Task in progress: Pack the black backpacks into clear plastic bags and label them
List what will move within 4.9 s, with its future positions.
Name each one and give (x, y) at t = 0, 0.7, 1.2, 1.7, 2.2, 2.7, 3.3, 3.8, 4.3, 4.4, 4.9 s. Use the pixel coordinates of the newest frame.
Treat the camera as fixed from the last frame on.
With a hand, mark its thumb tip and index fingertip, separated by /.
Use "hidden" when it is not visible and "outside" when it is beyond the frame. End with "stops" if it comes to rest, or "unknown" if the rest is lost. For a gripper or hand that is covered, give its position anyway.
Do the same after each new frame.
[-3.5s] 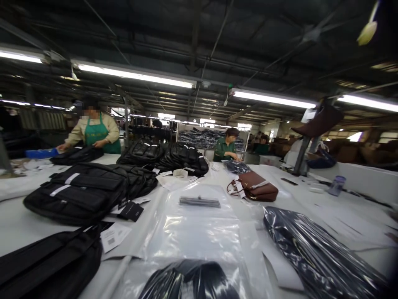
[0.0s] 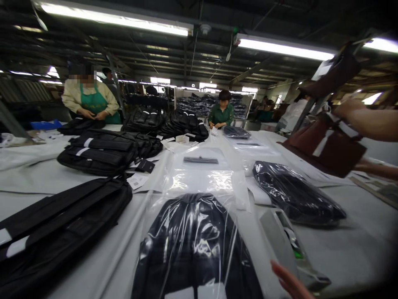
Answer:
black backpack in clear plastic bag: (195, 257) (196, 246) (194, 238) (188, 230) (189, 223) (196, 210) (201, 226) (202, 229) (201, 228) (202, 231) (204, 228)

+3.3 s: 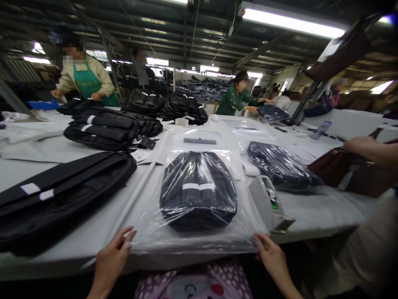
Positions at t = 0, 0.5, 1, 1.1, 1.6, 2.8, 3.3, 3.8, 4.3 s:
left hand: (135, 234)/(132, 228) (137, 253)/(141, 248) (134, 273)/(142, 259) (127, 265)/(134, 248) (197, 228)/(213, 218) (195, 226)/(208, 225) (195, 226)/(208, 226) (195, 229)/(207, 226) (195, 230)/(207, 226)
right hand: (257, 235)/(256, 235) (265, 246)/(259, 239) (273, 259)/(268, 246) (275, 263)/(274, 243) (219, 224)/(207, 220) (223, 243)/(215, 225) (230, 235)/(223, 232) (221, 245)/(218, 229) (224, 229)/(217, 227)

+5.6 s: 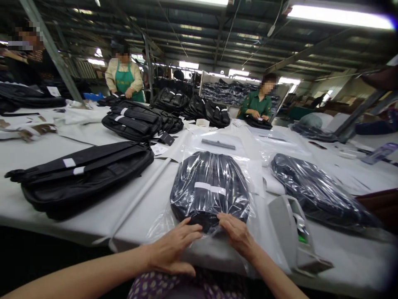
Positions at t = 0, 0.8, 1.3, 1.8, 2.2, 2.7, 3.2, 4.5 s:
left hand: (193, 279)/(203, 238) (181, 237)/(183, 242) (183, 216)/(185, 225) (187, 201)/(187, 212) (187, 198)/(187, 207) (197, 202)/(193, 201) (195, 204)/(189, 205) (195, 203)/(188, 209)
right hand: (226, 226)/(219, 227) (232, 246)/(225, 245) (235, 225)/(229, 220) (233, 211)/(229, 218) (226, 205)/(227, 215) (226, 206)/(227, 208) (232, 206)/(231, 207) (194, 201)/(196, 207)

